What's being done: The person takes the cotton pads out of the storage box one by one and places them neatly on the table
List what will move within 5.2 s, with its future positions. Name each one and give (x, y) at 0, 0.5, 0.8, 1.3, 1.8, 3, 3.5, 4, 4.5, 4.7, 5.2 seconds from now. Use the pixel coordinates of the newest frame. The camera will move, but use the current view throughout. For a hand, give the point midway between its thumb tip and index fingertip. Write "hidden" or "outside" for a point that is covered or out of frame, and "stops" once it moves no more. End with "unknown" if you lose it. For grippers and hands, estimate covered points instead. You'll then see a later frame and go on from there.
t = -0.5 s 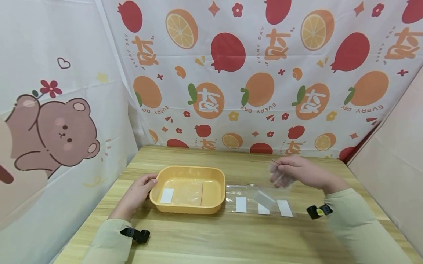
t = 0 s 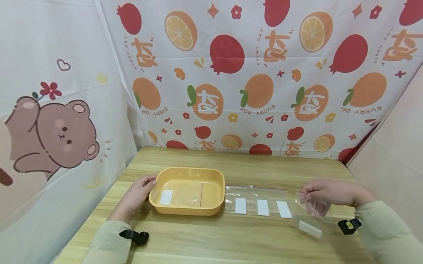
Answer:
clear zip bag with white cotton pad: (311, 216) (316, 227) (314, 218) (308, 210) (308, 210) hidden (310, 212) stops
right hand: (295, 200) (297, 205) (291, 197) (285, 192) (284, 192) (240, 176) (210, 176) (190, 182) (184, 183) stops

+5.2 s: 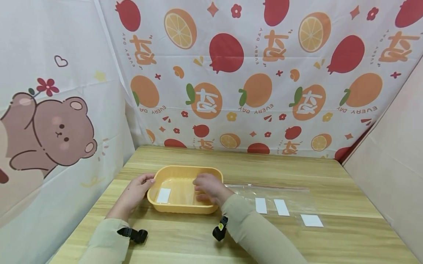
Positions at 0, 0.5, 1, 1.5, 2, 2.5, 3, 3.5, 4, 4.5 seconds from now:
clear zip bag with white cotton pad: (176, 194) (177, 193) (177, 192) (181, 187) (198, 180) (234, 175) (294, 201) (341, 233) (345, 223) (332, 210)
right hand: (183, 180) (175, 192) (177, 192) (173, 175) (188, 166) (228, 164) (280, 187) (322, 212) (321, 201) (311, 194)

